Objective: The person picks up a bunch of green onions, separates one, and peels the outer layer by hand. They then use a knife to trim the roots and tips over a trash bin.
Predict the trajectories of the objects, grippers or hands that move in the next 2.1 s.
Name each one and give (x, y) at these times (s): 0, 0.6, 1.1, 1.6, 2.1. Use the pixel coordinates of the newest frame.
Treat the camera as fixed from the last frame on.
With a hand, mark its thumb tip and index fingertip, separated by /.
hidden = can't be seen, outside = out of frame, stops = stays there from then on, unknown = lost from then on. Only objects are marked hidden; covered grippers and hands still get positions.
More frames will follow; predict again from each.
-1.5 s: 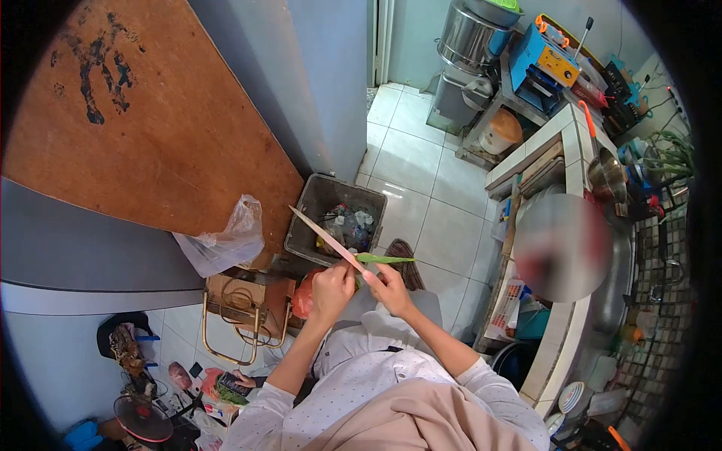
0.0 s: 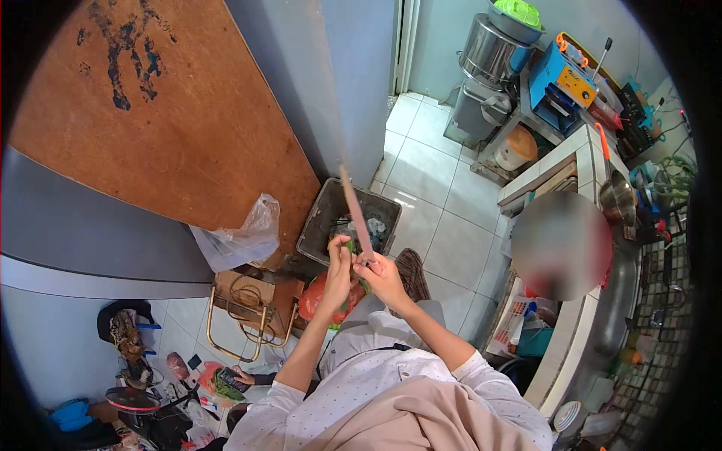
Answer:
pink kitchen knife: (358, 216) (376, 218) (340, 245) (340, 249) (345, 206)
green onion: (351, 250) (335, 264) (332, 265) (337, 268) (313, 275)
left hand: (342, 248)/(346, 238) (359, 262)/(335, 235) (355, 265)/(335, 241) (355, 266)/(333, 245) (335, 265)/(315, 250)
right hand: (354, 268)/(354, 267) (377, 262)/(373, 257) (379, 279)/(367, 256) (369, 278)/(366, 257) (369, 232)/(363, 225)

